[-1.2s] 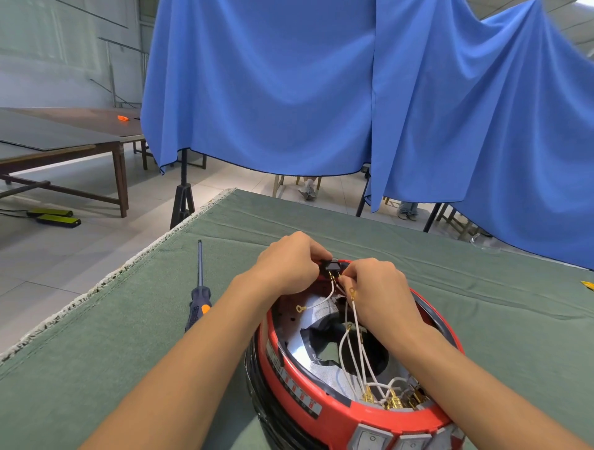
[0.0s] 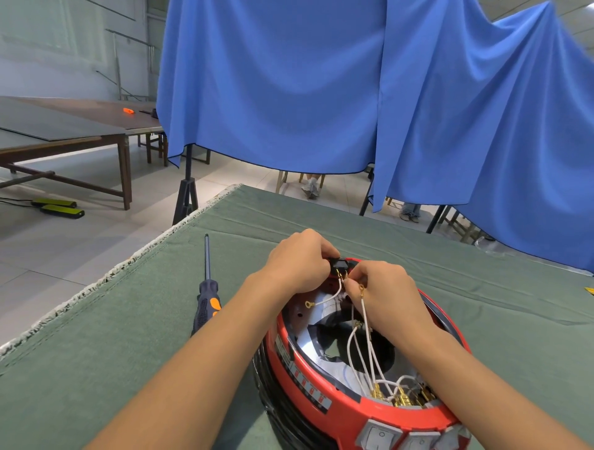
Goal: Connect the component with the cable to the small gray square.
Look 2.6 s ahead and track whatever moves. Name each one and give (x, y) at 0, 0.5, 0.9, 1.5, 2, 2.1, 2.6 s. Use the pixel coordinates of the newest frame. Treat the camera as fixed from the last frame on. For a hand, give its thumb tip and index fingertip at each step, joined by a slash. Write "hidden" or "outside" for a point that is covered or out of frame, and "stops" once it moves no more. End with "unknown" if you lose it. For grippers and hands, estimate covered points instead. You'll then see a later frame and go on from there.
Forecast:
round red and black cooker base: (360, 364) (358, 364) (360, 363) (357, 356) (356, 309) (358, 306) (362, 288)
white wire with brass terminal: (347, 285) (348, 285) (346, 283) (356, 283) (360, 250) (360, 250) hidden
left hand: (322, 263)/(346, 261) (321, 261)/(345, 260) (320, 265)/(342, 263) (305, 263)/(303, 267) (292, 246)/(280, 256) (293, 247)/(285, 262) (308, 245)/(304, 253)
right hand: (347, 275)/(345, 282) (351, 263)/(351, 270) (353, 264)/(351, 269) (366, 275)/(365, 282) (404, 286)/(401, 299) (402, 293)/(403, 300) (381, 309)/(389, 281)

